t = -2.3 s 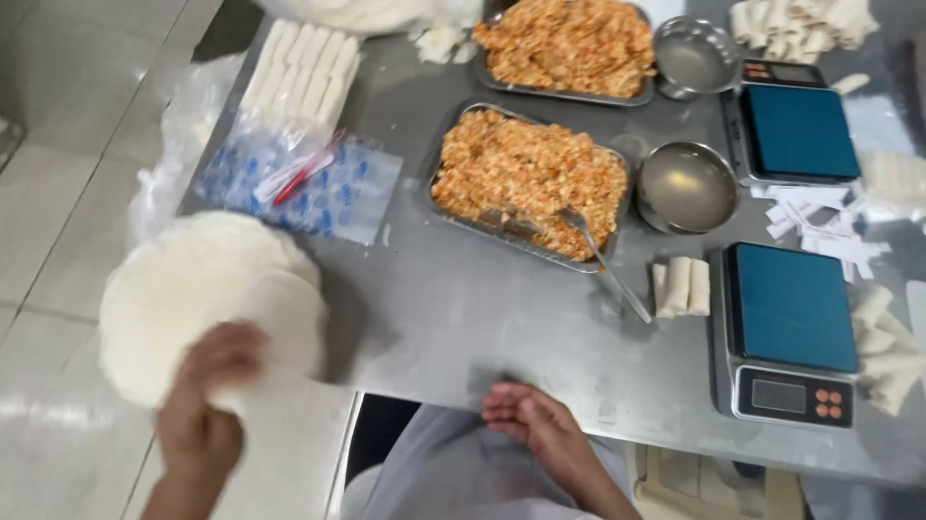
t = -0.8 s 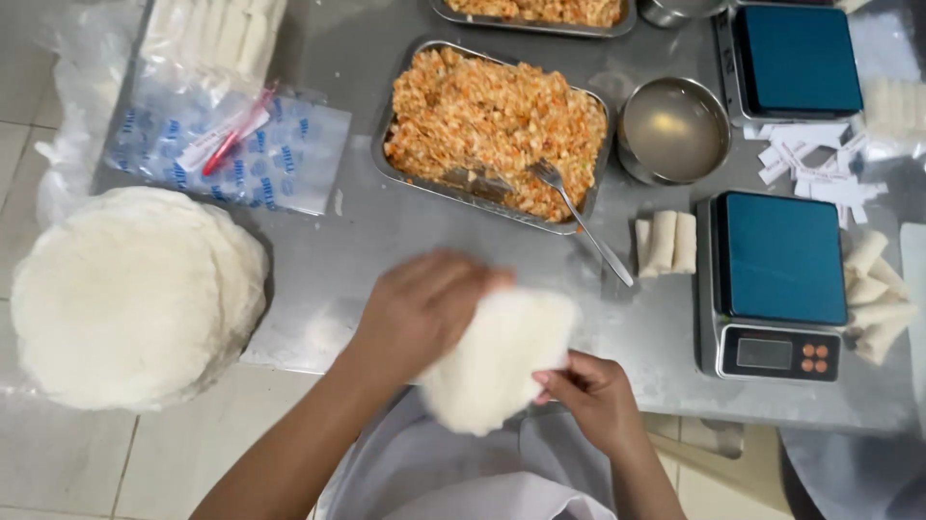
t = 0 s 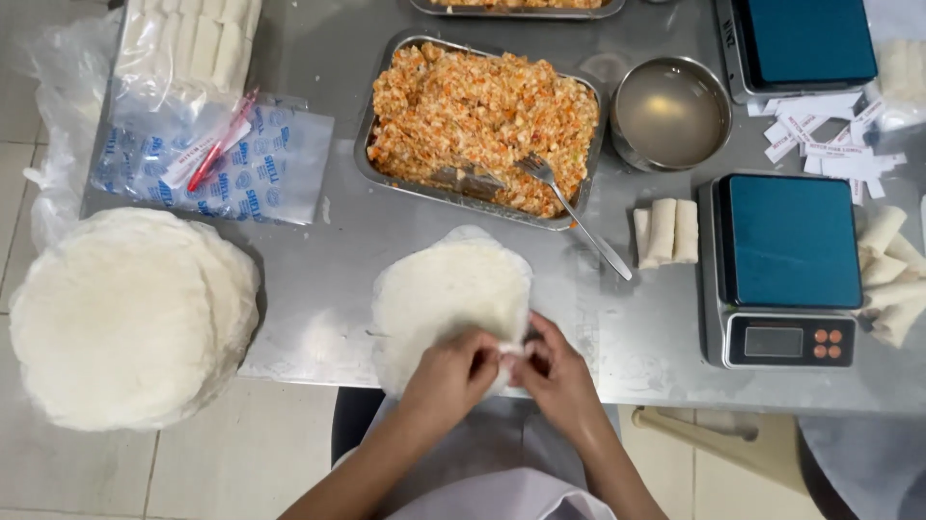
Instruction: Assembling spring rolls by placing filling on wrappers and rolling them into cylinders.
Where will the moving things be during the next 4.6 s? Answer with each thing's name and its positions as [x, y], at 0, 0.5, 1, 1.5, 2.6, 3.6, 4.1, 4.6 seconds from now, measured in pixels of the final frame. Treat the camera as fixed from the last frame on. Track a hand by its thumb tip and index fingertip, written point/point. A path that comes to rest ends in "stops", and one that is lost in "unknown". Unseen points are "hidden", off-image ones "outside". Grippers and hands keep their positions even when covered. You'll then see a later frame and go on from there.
thin round spring roll wrapper: [450, 309] [467, 321] [475, 336] [474, 332] [411, 277] [473, 319] stops
layered round spring roll wrappers: [450, 309] [449, 289] [451, 292] [464, 308] [130, 326] stops
left hand: [494, 359]/[491, 359] [450, 322]/[458, 302] [474, 332]/[487, 296] [467, 295]/[487, 265] [414, 365]/[411, 342] [530, 370]/[533, 384] [536, 376]/[541, 387] [539, 370]/[542, 378]
right hand: [507, 359]/[522, 312] [525, 336]/[514, 309] [515, 328]/[509, 285] [517, 295]/[511, 255] [535, 267]/[515, 249] [552, 373]/[545, 346] [543, 381]/[549, 350] [547, 375]/[565, 341]

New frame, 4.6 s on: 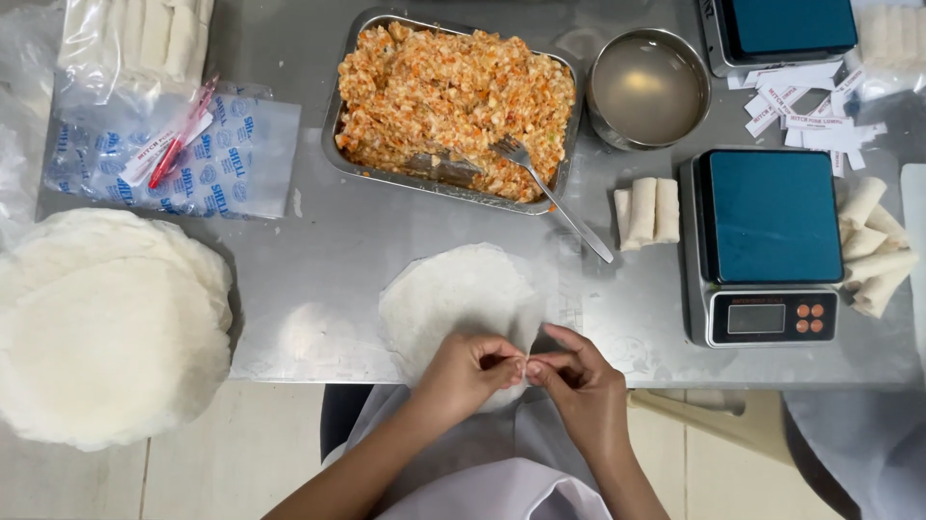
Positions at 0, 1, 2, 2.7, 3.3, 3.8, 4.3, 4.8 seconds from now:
thin round spring roll wrapper: [460, 318] [467, 325] [473, 330] [496, 347] [476, 353] [444, 299] [475, 344] [487, 343]
thin round spring roll wrapper: hidden hidden hidden hidden hidden hidden [442, 318] [443, 336]
left hand: [524, 363]/[527, 370] [484, 330]/[487, 328] [530, 349]/[514, 317] [504, 359]/[511, 302] [438, 387]/[449, 288] [493, 345]/[491, 327] [421, 322]/[436, 308] [428, 319]/[440, 303]
right hand: [532, 367]/[549, 332] [551, 352]/[535, 322] [530, 348]/[533, 323] [553, 379]/[578, 311] [512, 346]/[508, 339] [510, 341]/[510, 345] [511, 326]/[507, 294] [525, 334]/[507, 299]

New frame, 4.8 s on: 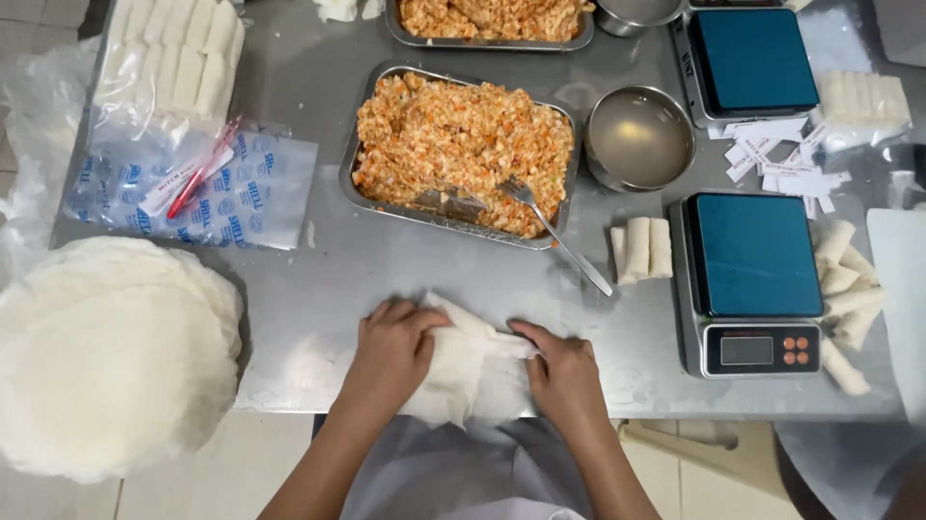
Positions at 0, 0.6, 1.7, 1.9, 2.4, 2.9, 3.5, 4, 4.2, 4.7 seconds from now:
thin round spring roll wrapper: [492, 368] [489, 360] [502, 343] [500, 343] [482, 348] [494, 378] [401, 299] [436, 327] stops
thin round spring roll wrapper: [449, 361] [460, 346] [470, 363] [468, 363] [279, 361] [112, 354] stops
metal fork: [557, 235] [557, 235] [557, 235] [557, 235] [557, 235] [557, 235] [556, 220] [548, 224] [547, 221] [474, 352]
left hand: [436, 343]/[447, 328] [486, 355]/[481, 319] [476, 312]/[479, 292] [480, 309]/[473, 301] [188, 330]/[198, 355] [410, 372]/[393, 290] [376, 280]/[367, 257] [424, 274]/[431, 256] [399, 291]/[402, 267] [415, 414]/[412, 389]
right hand: [529, 360]/[512, 325] [507, 326]/[501, 318] [533, 306]/[516, 302] [527, 301]/[518, 301] [567, 309]/[563, 317] [509, 352]/[491, 343] [580, 251]/[574, 226] [585, 240]/[551, 225] [589, 249]/[556, 227] [512, 384]/[479, 349]

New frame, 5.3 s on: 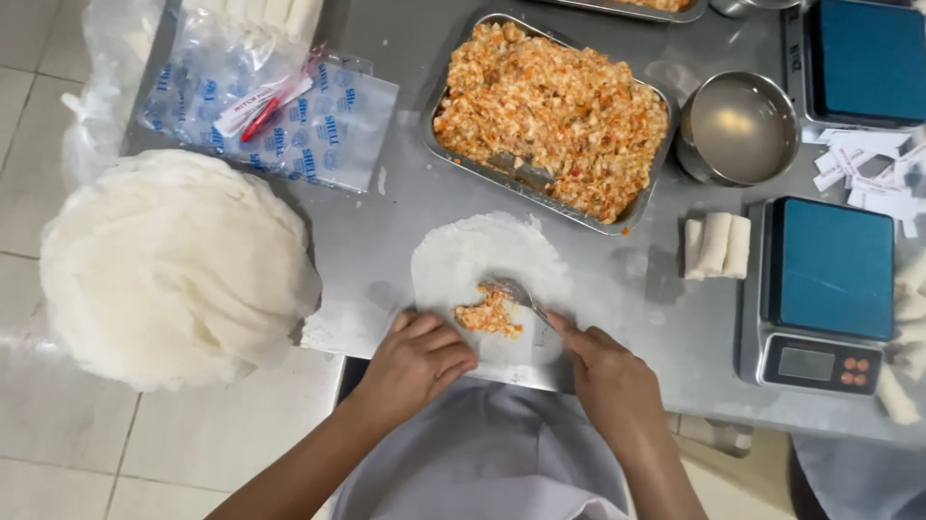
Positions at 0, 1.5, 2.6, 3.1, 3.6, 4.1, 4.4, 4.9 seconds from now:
thin round spring roll wrapper: [492, 293] [483, 297] [493, 297] [494, 319] [493, 342] [495, 319] [487, 323] [491, 301]
metal fork: [541, 312] [630, 254] stops
left hand: [475, 367]/[468, 364] [422, 327]/[434, 309] [491, 350]/[492, 327] [480, 353]/[502, 338] [492, 377]/[489, 361] [486, 342]/[482, 331] [488, 323]/[483, 317] [483, 290]/[486, 282]
right hand: [578, 358]/[551, 317] [459, 332]/[446, 318] [621, 257]/[641, 212] [651, 230]/[679, 192] [502, 356]/[501, 288] [490, 349]/[491, 332] [496, 334]/[498, 320] [518, 315]/[506, 295]

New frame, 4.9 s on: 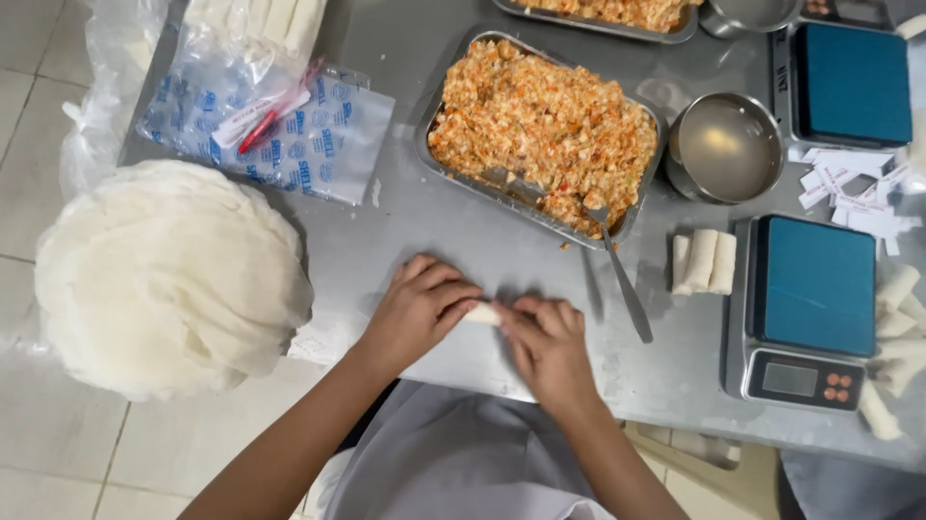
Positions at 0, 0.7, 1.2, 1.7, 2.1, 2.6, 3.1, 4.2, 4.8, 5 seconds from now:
thin round spring roll wrapper: [483, 313] [722, 318] [726, 251] stops
thin round spring roll wrapper: [179, 283] [179, 283] [179, 283] [179, 283] [178, 276] [459, 292] [483, 350] [525, 304] [510, 300] [504, 307]
metal fork: [618, 270] [618, 270] [618, 270] [618, 270] [618, 270] [618, 270] [618, 270] [618, 270] [629, 239] [643, 230]
left hand: [476, 303]/[479, 295] [553, 280]/[557, 278] [491, 243]/[497, 203] [272, 354]/[273, 328] [282, 312]/[291, 299] [335, 239]/[362, 224] [475, 299]/[477, 295] [505, 286]/[503, 250] [495, 358]/[488, 334] [479, 343]/[479, 314]
right hand: [510, 328]/[499, 308] [711, 348]/[733, 333] [710, 379]/[715, 363] [574, 406]/[559, 397] [471, 415]/[452, 406] [575, 364]/[555, 337] [508, 336]/[518, 271] [499, 314]/[505, 279] [640, 266]/[641, 227] [665, 265]/[647, 217]

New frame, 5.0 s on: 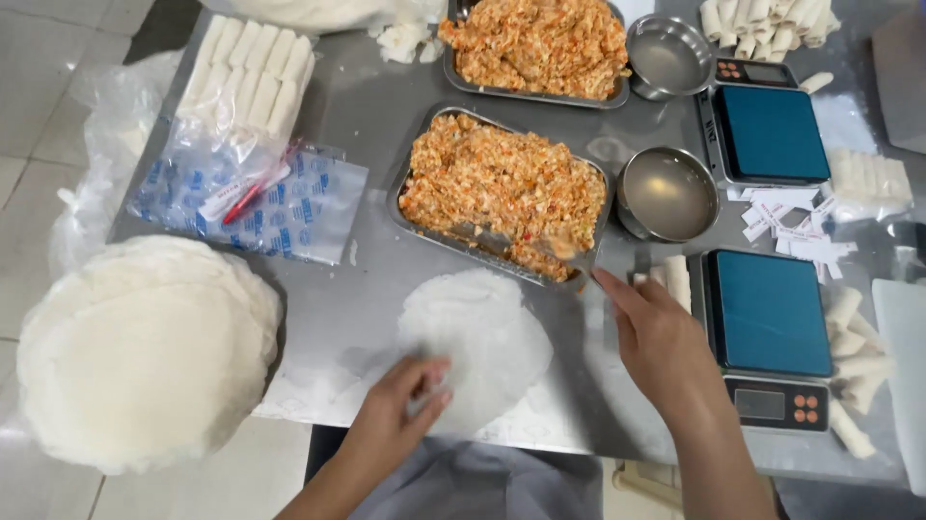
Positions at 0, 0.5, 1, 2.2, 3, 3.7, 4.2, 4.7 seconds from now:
thin round spring roll wrapper: [475, 348] [475, 348] [475, 348] [475, 348] [445, 365] [479, 350] [469, 339] [458, 361]
metal fork: [596, 274] [547, 264] [541, 341] [556, 332] [575, 297] stops
left hand: [452, 392]/[452, 363] [507, 304]/[481, 266] [424, 373]/[433, 358] [454, 442]/[456, 432] [434, 392]/[435, 382] [467, 392]/[491, 372] [487, 394]/[499, 363] [455, 400]/[479, 384]
right hand: [620, 305]/[599, 262] [610, 302]/[566, 265] [574, 380]/[543, 336] [606, 371]/[564, 328] [476, 395]/[474, 379] [518, 391]/[516, 369] [510, 371]/[539, 306] [574, 344]/[570, 298]

